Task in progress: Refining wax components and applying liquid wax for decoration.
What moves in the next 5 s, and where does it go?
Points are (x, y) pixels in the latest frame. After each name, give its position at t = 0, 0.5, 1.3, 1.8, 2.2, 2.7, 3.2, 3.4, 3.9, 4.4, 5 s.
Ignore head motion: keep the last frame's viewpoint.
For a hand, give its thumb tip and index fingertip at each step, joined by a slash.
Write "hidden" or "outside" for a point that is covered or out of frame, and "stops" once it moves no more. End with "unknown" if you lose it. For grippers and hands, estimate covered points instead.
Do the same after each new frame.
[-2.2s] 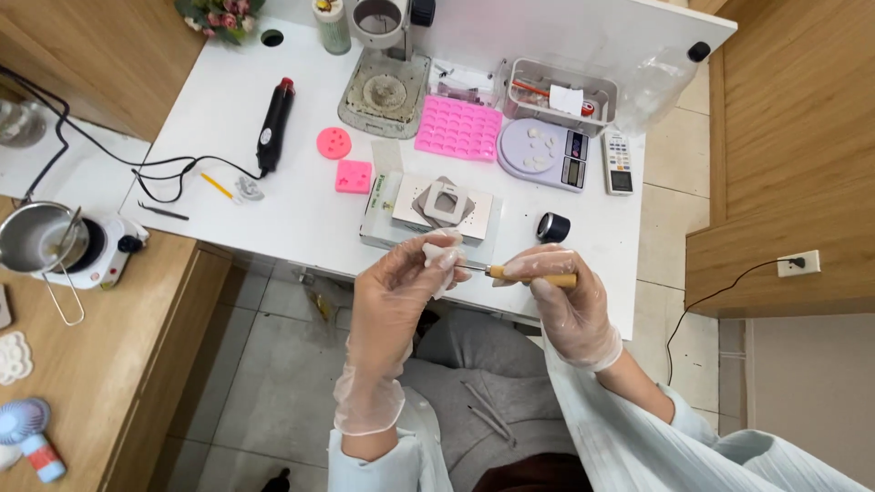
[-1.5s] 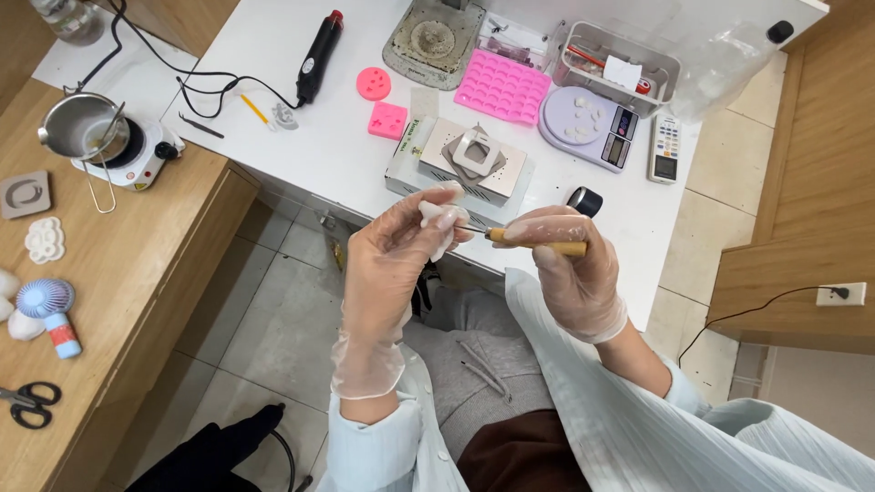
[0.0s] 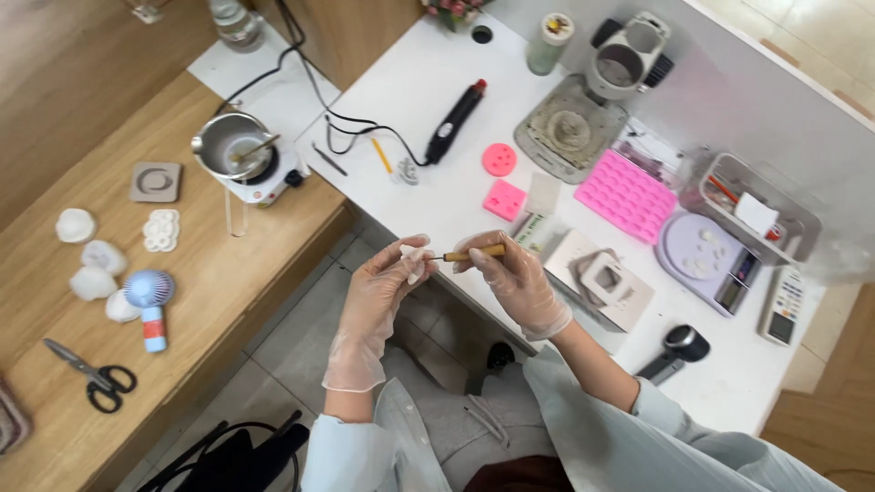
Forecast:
small white wax figure: (413, 258) (265, 111) (261, 118) (260, 100) (271, 98) stops
wooden-handled needle tool: (468, 254) (315, 140) (301, 127) (316, 119) (307, 99) (308, 91) (308, 94) (314, 97) (311, 101) (316, 107) (319, 110)
left hand: (416, 251)/(423, 238) (263, 115)/(275, 97) (270, 135)/(266, 108) (258, 101)/(264, 86) (272, 94)/(281, 89) (274, 94)/(283, 92) (277, 96)/(287, 95) (276, 93)/(285, 91) (274, 97)/(284, 95) (273, 97)/(286, 97) (274, 92)/(287, 90)
right hand: (476, 254)/(466, 249) (315, 148)/(312, 134) (307, 130)/(300, 121) (309, 124)/(310, 117) (308, 109)/(303, 87) (304, 99)/(301, 86) (306, 100)/(305, 90) (310, 99)/(313, 92) (307, 106)/(308, 99) (310, 112)/(313, 106) (314, 111)/(321, 105)

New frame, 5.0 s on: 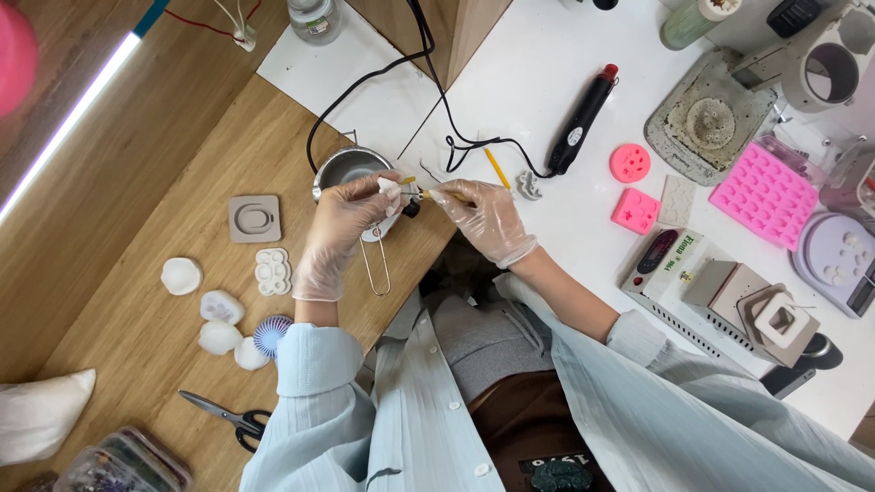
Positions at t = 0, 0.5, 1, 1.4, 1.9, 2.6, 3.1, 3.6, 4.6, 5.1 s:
left hand: (395, 191)/(401, 177) (392, 195)/(400, 182) (394, 195)/(402, 185) (391, 200)/(399, 193) stops
right hand: (436, 199)/(439, 187) (434, 201)/(433, 190) (434, 203)/(433, 192) (430, 211)/(425, 198) stops

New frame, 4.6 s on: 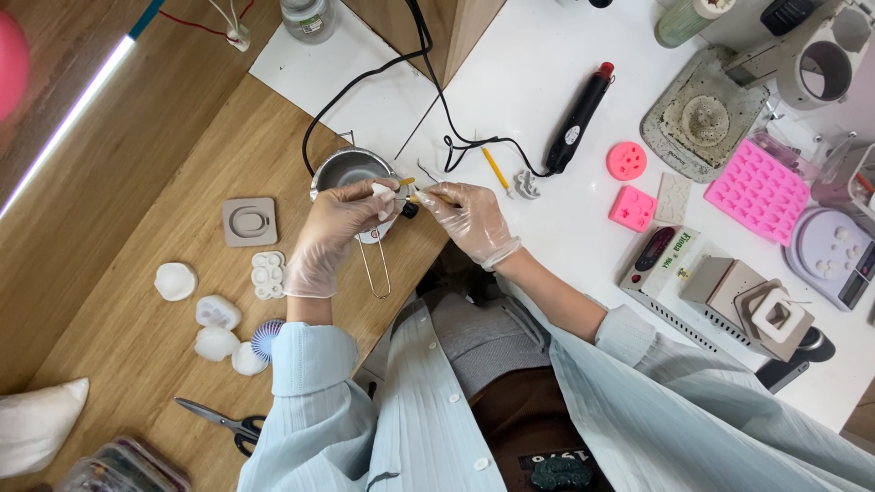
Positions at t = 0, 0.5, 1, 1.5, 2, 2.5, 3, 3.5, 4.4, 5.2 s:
small white wax figure: (383, 195) (383, 195) (384, 197) (384, 197) (385, 201) (385, 197) (386, 198) (381, 193) (328, 172) (360, 182)
wooden-handled needle tool: (429, 200) (431, 200) (433, 202) (433, 203) (432, 207) (432, 205) (434, 206) (430, 202) (453, 182) (430, 195)
left hand: (388, 193)/(395, 188) (387, 195)/(395, 190) (388, 196)/(394, 190) (388, 197)/(396, 191) (387, 199)/(395, 193) (389, 194)/(397, 187) (389, 195)/(397, 187) (385, 193)/(391, 184) (310, 155)/(330, 139) (343, 156)/(365, 153)
right hand: (422, 201)/(422, 192) (422, 201)/(422, 192) (426, 203)/(426, 193) (424, 205)/(423, 195) (423, 208)/(424, 198) (426, 203)/(426, 195) (424, 202)/(426, 197) (422, 202)/(425, 196) (455, 186)/(449, 176) (434, 207)/(431, 184)

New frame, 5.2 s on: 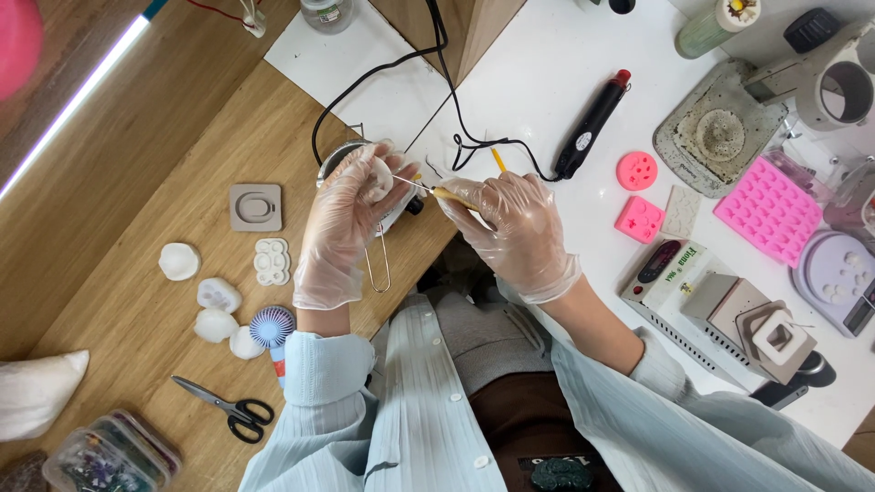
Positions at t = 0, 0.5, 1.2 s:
small white wax figure: (377, 179) (393, 174) (452, 185)
wooden-handled needle tool: (447, 194) (457, 187) (479, 184)
left hand: (362, 152)/(383, 150) (380, 156)/(396, 148) (476, 199)/(430, 129)
right hand: (450, 206)/(449, 184) (457, 198)/(457, 178) (469, 197)/(463, 175)

